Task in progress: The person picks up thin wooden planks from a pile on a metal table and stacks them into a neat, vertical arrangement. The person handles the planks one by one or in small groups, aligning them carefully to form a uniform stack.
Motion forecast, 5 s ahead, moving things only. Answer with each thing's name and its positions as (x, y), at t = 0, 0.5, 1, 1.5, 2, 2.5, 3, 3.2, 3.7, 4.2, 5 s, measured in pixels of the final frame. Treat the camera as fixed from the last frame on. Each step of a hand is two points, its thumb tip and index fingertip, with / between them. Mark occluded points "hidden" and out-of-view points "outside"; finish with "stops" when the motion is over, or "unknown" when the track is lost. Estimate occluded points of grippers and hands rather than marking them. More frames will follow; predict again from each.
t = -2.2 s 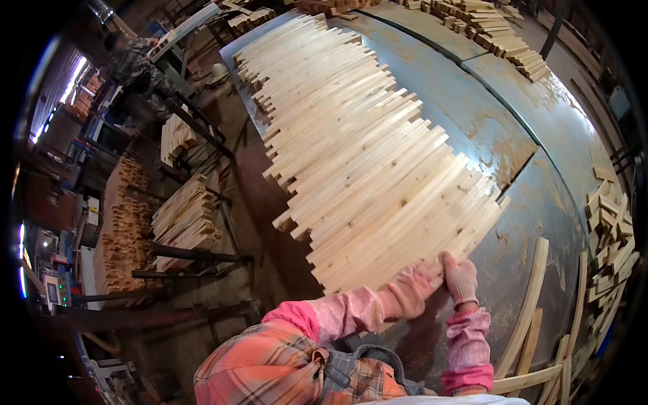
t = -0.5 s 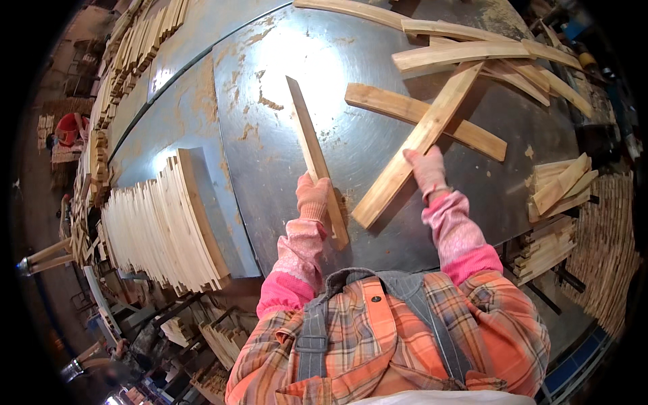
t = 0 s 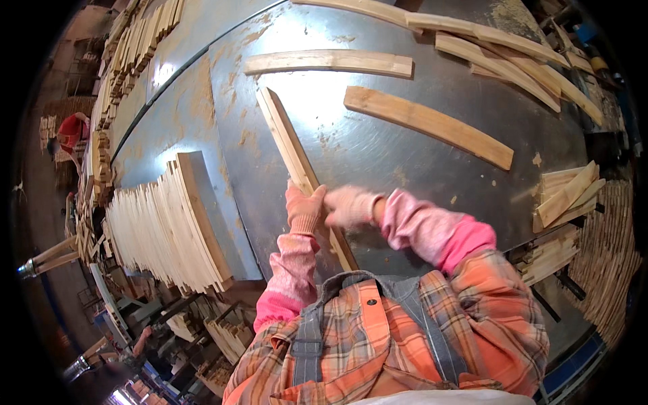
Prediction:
thin wooden plank: (296, 167) (297, 180) (289, 186) (284, 179) (276, 203) (252, 226) (247, 207) (239, 211) (209, 231) (209, 231) hidden
thin wooden plank: (309, 180) (305, 187) (289, 194) (284, 182) (272, 215) (252, 240) (248, 217) (241, 218) (214, 233) (214, 233) hidden
thin wooden plank: (430, 124) (389, 157) (337, 156) (301, 172) (279, 189) (258, 210) (257, 196) (250, 201) (218, 224) (218, 224) hidden
thin wooden plank: (329, 63) (329, 63) (329, 63) (314, 64) (350, 155) (315, 179) (266, 192) (256, 195) (223, 222) (223, 222) hidden
thin wooden plank: hidden hidden hidden (459, 69) (459, 69) (459, 69) (459, 69) (459, 69) (459, 69) (312, 150) (258, 224)
thin wooden plank: hidden hidden hidden hidden hidden (247, 272) (247, 272) (247, 272) (315, 200) (276, 245) (223, 257)
left hand: (323, 189)/(297, 178) (319, 190)/(296, 181) (314, 190)/(290, 186) (317, 187)/(272, 182) (277, 200)/(283, 181) (254, 219)/(264, 211) (274, 200)/(240, 190) (261, 208)/(240, 198) (269, 178)/(250, 161) (316, 203)/(295, 184) (261, 265)/(260, 249)
right hand: (331, 221)/(338, 209) (392, 154)/(388, 152) (339, 146)/(339, 144) (369, 79)/(373, 51) (374, 208)/(365, 206) (324, 236)/(325, 230) (279, 247)/(292, 226) (284, 254)/(289, 229) (365, 165)/(387, 154) (331, 202)/(362, 162) (304, 181)/(303, 185)

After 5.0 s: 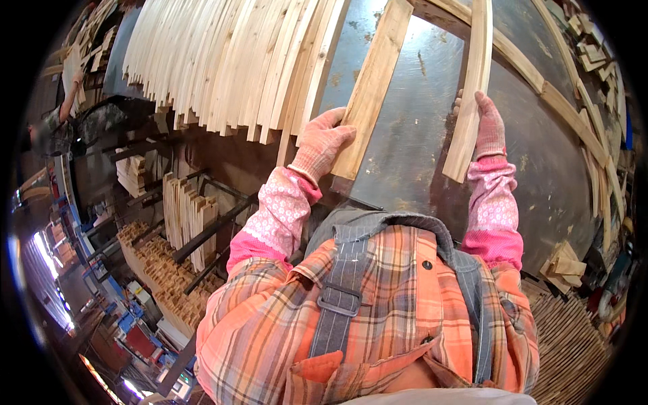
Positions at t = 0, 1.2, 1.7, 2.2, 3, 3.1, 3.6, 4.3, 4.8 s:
thin wooden plank: (373, 86) (361, 58) (393, 69) (415, 57) (418, 55) (407, 54) (358, 55) (334, 82) (153, 149)
thin wooden plank: (474, 86) (383, 79) (377, 65) (407, 45) (429, 43) (418, 41) (355, 49) (320, 92) (151, 162)
thin wooden plank: (501, 46) (501, 46) (501, 46) (501, 46) (501, 46) (476, 2) (453, 75) hidden hidden
left hand: (354, 131)/(355, 113) (350, 134)/(336, 104) (385, 158)/(372, 112) (404, 145)/(374, 98) (393, 100)/(423, 104) (387, 103)/(422, 101) (342, 119)/(374, 106) (329, 133)/(364, 123) (152, 163)/(154, 148)
right hand: (476, 93)/(461, 93) (373, 89)/(376, 81) (409, 71)/(369, 78) (430, 88)/(399, 90) (501, 55)/(515, 41) (505, 59)/(515, 42) (456, 121)/(448, 117) (402, 39)/(384, 52) (206, 177)/(184, 135)

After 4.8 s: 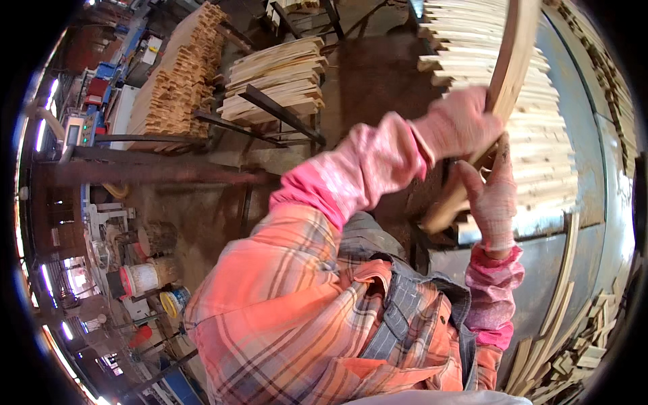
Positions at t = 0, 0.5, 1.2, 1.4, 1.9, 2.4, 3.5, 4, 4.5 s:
thin wooden plank: (498, 106) (277, 63) (277, 79) hidden hidden hidden hidden hidden hidden
thin wooden plank: (492, 109) (278, 60) (276, 75) hidden hidden hidden hidden hidden hidden
thin wooden plank: hidden hidden hidden hidden (535, 225) (563, 230) (557, 196) hidden hidden
thin wooden plank: hidden hidden hidden hidden hidden (582, 324) (575, 297) (554, 286) (531, 261)
thin wooden plank: hidden hidden hidden hidden hidden hidden (550, 331) (561, 307) (545, 286)
left hand: (500, 119)/(502, 111) (268, 62)/(269, 62) (264, 77)/(268, 74) (305, 42)/(314, 35) (513, 200)/(528, 168) (543, 250)/(562, 227) (532, 226)/(548, 202) (542, 290)/(559, 256) (542, 291)/(551, 263)
right hand: (461, 171)/(498, 136) (417, 142)/(426, 135) (426, 91)/(452, 79) unknown

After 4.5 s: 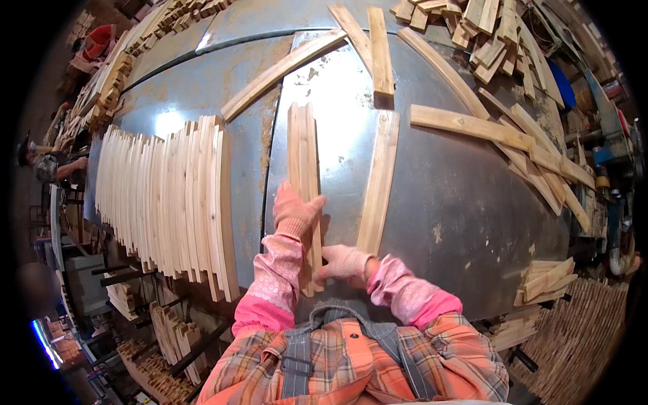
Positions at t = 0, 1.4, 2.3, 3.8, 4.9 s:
row of aligned wooden planks: (167, 200) (181, 204) (186, 200) (189, 200) (147, 193)
thin wooden plank: (283, 71) (283, 71) (295, 77) (264, 193) hidden
thin wooden plank: (297, 192) (196, 220) (186, 187) hidden hidden
thin wooden plank: (306, 192) (252, 205) (259, 201) hidden hidden
thin wooden plank: (314, 194) (254, 211) (249, 197) hidden hidden
thin wooden plank: (379, 182) (379, 182) (379, 182) (379, 182) (348, 233)
left hand: (318, 200)/(291, 186) (243, 205)/(218, 189) (256, 214)/(235, 193) (264, 215)/(248, 189) (254, 193)/(245, 179)
right hand: (319, 269)/(317, 249) (251, 282)/(267, 252) (295, 79)/(287, 74) (260, 174)/(282, 179) (359, 245)/(390, 235)

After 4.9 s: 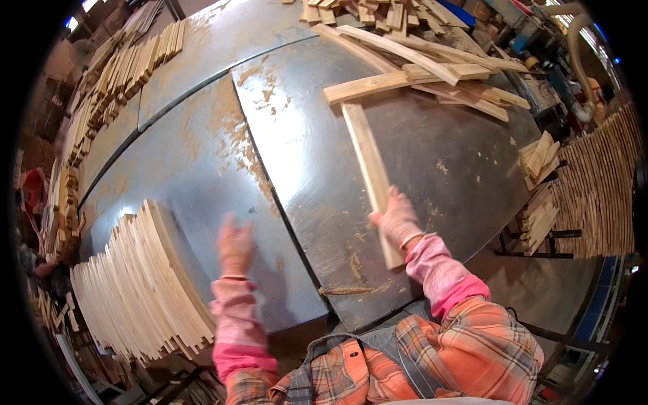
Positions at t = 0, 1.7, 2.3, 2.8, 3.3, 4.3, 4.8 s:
thin wooden plank: (373, 182) (327, 205) (329, 210) (192, 262) (183, 286) hidden hidden
thin wooden plank: hidden (335, 197) (328, 199) (193, 256) (190, 283) hidden hidden
thin wooden plank: (446, 72) (431, 70) (367, 115) (320, 143) (272, 176) (215, 272) hidden
thin wooden plank: (370, 86) (370, 86) (370, 86) (370, 86) (370, 86) (327, 212) (208, 307)
left hand: (249, 224)/(233, 216) (328, 205)/(306, 209) (328, 200)/(313, 207) (210, 272)/(187, 269) (256, 243)/(220, 226) (255, 269)/(233, 267) (221, 318)/(204, 311)
right hand: (375, 216)/(396, 192) (410, 90)/(401, 65) (385, 118)/(359, 90) unknown

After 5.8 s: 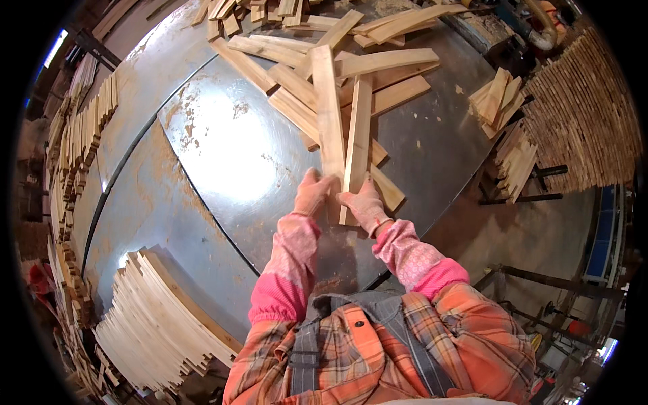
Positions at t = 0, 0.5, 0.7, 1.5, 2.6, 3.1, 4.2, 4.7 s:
thin wooden plank: (329, 116) (263, 216) (262, 221) (261, 213) (196, 300) (184, 305) hidden hidden
thin wooden plank: (357, 147) (292, 209) (276, 225) (268, 216) (202, 299) (190, 303) hidden hidden
thin wooden plank: (329, 142) (329, 142) (329, 142) (280, 212) (207, 295) (195, 299) hidden hidden
thin wooden plank: (322, 109) (322, 109) (322, 109) (322, 109) (315, 145) (252, 239) (196, 300) (199, 282)
thin wooden plank: (385, 62) (385, 62) (385, 62) (385, 62) (291, 151) (238, 239) (204, 297) (205, 279)
thin wooden plank: (383, 101) (383, 101) (383, 101) (383, 101) (383, 101) (383, 101) (331, 131) (256, 219)
left hand: (328, 177)/(328, 175) (287, 248)/(285, 246) (303, 245)/(285, 248) (285, 220)/(241, 216) (220, 297)/(194, 297) (225, 240)/(222, 240) (198, 295)/(182, 294) (263, 223)/(256, 221)
right hand: (342, 195)/(363, 174) (327, 276)/(328, 234) (323, 269)/(319, 236) (357, 133)/(353, 119) (329, 146)/(307, 153) (249, 244)/(248, 231) (329, 134)/(328, 126) (249, 210)/(254, 199)

